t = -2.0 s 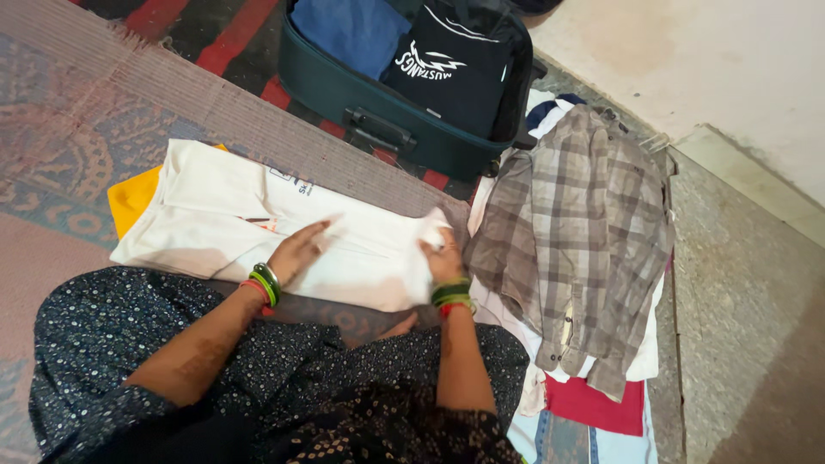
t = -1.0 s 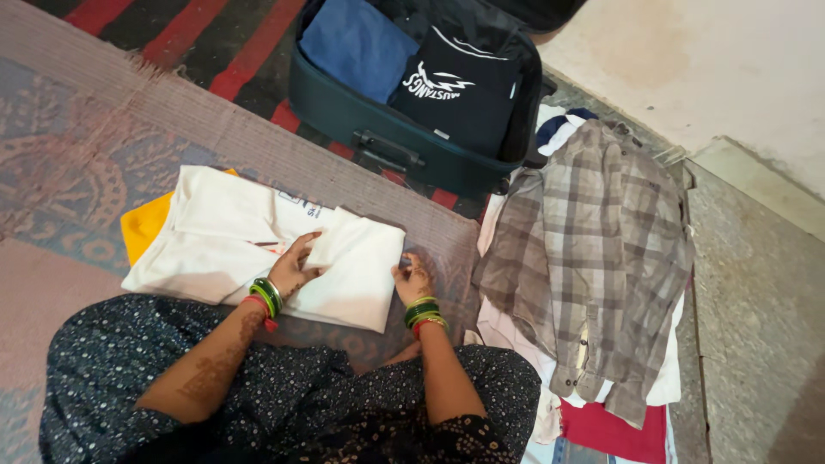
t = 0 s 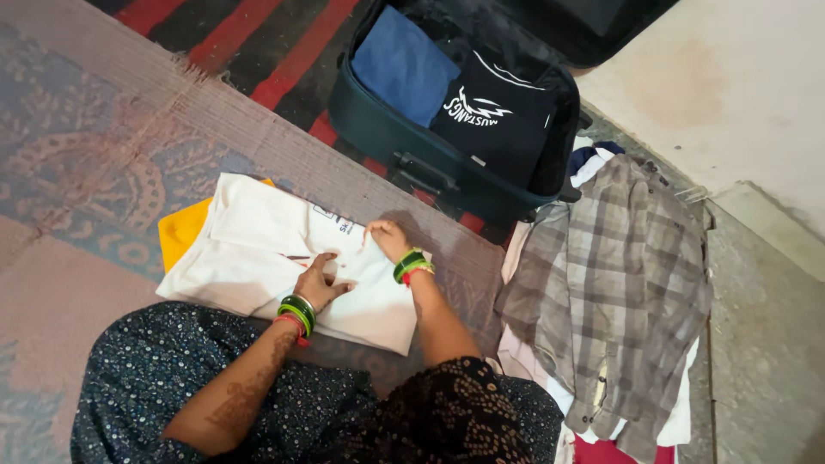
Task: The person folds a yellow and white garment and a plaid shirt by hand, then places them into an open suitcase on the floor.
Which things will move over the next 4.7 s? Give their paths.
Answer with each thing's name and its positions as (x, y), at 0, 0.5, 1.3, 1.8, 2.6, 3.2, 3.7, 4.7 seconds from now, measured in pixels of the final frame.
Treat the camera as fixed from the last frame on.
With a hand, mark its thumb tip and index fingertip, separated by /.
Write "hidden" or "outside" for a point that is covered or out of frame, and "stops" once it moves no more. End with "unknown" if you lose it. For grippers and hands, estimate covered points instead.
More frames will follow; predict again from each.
white polo shirt with yellow collar: (290, 260) (296, 263) (294, 247) (353, 273) (362, 275) (375, 229) (353, 262) (346, 263)
left hand: (350, 289)/(333, 256) (347, 282)/(336, 261) (363, 302)/(364, 263) (419, 323)/(423, 284) (309, 254)/(290, 244) (365, 279)/(392, 269) (308, 270)/(305, 255) (299, 289)/(311, 267)
right hand: (370, 231)/(363, 231) (430, 278)/(438, 259) (391, 294)/(409, 255) (446, 316)/(455, 268) (348, 274)/(372, 234) (428, 263)/(394, 243) (425, 268)/(426, 264) (398, 293)/(409, 274)

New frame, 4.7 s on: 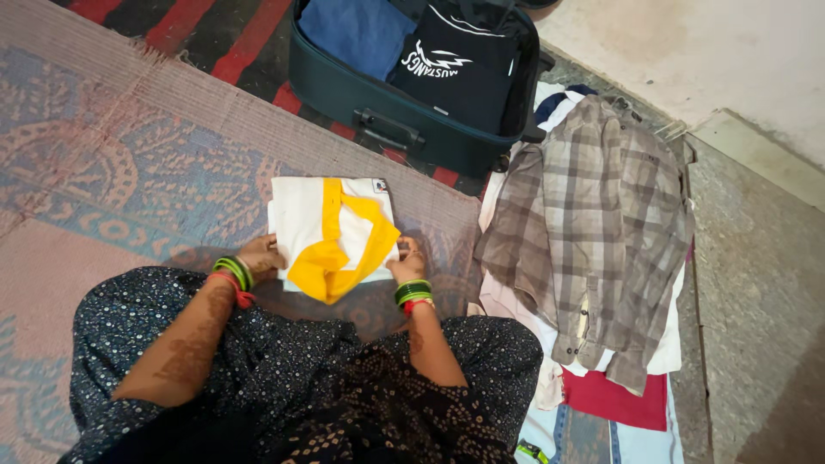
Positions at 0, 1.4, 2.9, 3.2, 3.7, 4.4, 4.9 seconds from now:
white polo shirt with yellow collar: (333, 235) (332, 237) (337, 248) stops
left hand: (288, 263)/(298, 241) (297, 271)/(297, 251) (326, 225)/(329, 216) (324, 226)/(329, 218) (329, 229)/(332, 221) (330, 229)/(329, 222) (322, 224)/(326, 215)
right hand: (387, 259)/(397, 240) (346, 279)/(341, 264) (341, 222)/(349, 219) (340, 223)/(343, 222) (343, 228)/(345, 225) (340, 229)/(345, 228) (343, 224)/(350, 222)

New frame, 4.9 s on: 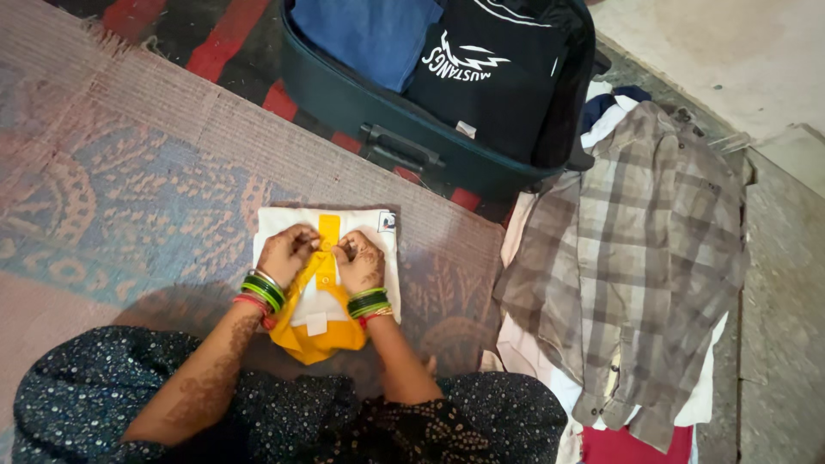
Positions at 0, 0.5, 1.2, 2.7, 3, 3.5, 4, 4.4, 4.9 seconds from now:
white polo shirt with yellow collar: (325, 276) (326, 269) (325, 268) (323, 271) (318, 262) (317, 245) (317, 229) stops
left hand: (311, 245)/(315, 233) (307, 270)/(306, 261) (309, 270)/(313, 262) (292, 259)/(289, 254) (294, 266)/(284, 269) (292, 309)/(285, 268) (258, 244)/(272, 242) (255, 241)/(268, 236) (262, 234)/(266, 231)
right hand: (334, 247)/(342, 244) (324, 273)/(331, 272) (325, 271)/(337, 265) (336, 274)/(339, 267) (342, 298)/(359, 279) (358, 276)/(371, 267) (345, 290)/(368, 274) (359, 274)/(373, 266) (352, 286)/(372, 278)

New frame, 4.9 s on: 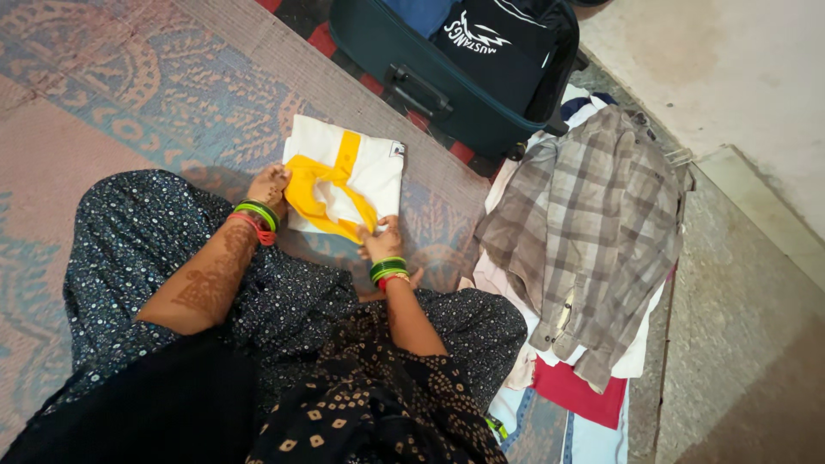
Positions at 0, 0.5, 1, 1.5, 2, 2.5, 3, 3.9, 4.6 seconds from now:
white polo shirt with yellow collar: (343, 178) (345, 176) (343, 178) (347, 183) (344, 190) (342, 190) (341, 191) (344, 192) (346, 196)
left hand: (291, 166)/(293, 166) (304, 205)/(312, 201) (308, 206)/(301, 198) (302, 199)/(308, 185) (280, 193)/(282, 185) (291, 190)/(290, 192) (290, 205)/(293, 197) (288, 221)/(280, 219) (286, 228)/(278, 215)
right hand: (361, 230)/(380, 225) (369, 223)/(385, 217) (374, 222)/(393, 216) (396, 214)/(399, 206) (406, 219)/(414, 224) (396, 216)/(401, 221) (396, 222)/(401, 226) (397, 226)/(401, 231) (404, 223)/(409, 225)

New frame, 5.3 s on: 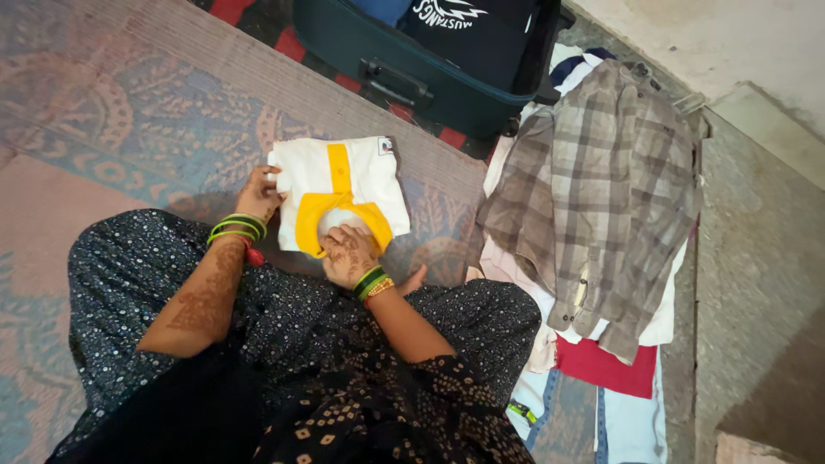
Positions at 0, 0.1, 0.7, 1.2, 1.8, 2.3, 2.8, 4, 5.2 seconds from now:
white polo shirt with yellow collar: (338, 193) (339, 195) (339, 204) (337, 212) (334, 199) (338, 209) (329, 197) (333, 207) (334, 198)
left hand: (286, 193)/(278, 171) (287, 203)/(294, 181) (282, 172)/(275, 147) (287, 175)/(286, 152) (326, 205)/(326, 164) (319, 197)/(284, 152) (273, 188)/(261, 181) (289, 174)/(281, 172) (281, 246)/(278, 235)
right hand: (328, 259)/(323, 245) (330, 260)/(323, 249) (370, 214)/(372, 212) (390, 185)/(399, 166) (330, 188)/(337, 152) (351, 183)/(378, 153) (380, 211)/(405, 188) (386, 224)/(402, 216) (395, 228)/(404, 223)

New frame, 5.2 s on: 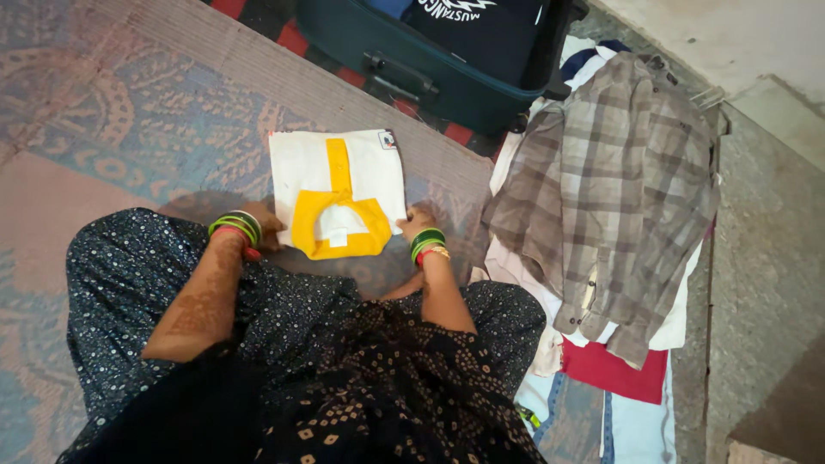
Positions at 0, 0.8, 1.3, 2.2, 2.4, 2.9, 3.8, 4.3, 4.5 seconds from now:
left hand: (285, 240)/(282, 229) (284, 176)/(266, 131) (252, 163)/(244, 129) (239, 156)/(197, 125) (278, 186)/(269, 145) (320, 196)/(327, 159) (330, 190)/(309, 149) (305, 198)/(286, 184) (318, 203)/(311, 203)
right hand: (399, 222)/(408, 217) (304, 257)/(301, 220) (305, 258)/(298, 222) (303, 260)/(298, 225) (304, 256)/(298, 221) (319, 208)/(320, 188) (369, 219)/(387, 188) (389, 234)/(413, 209) (409, 211)/(425, 202)

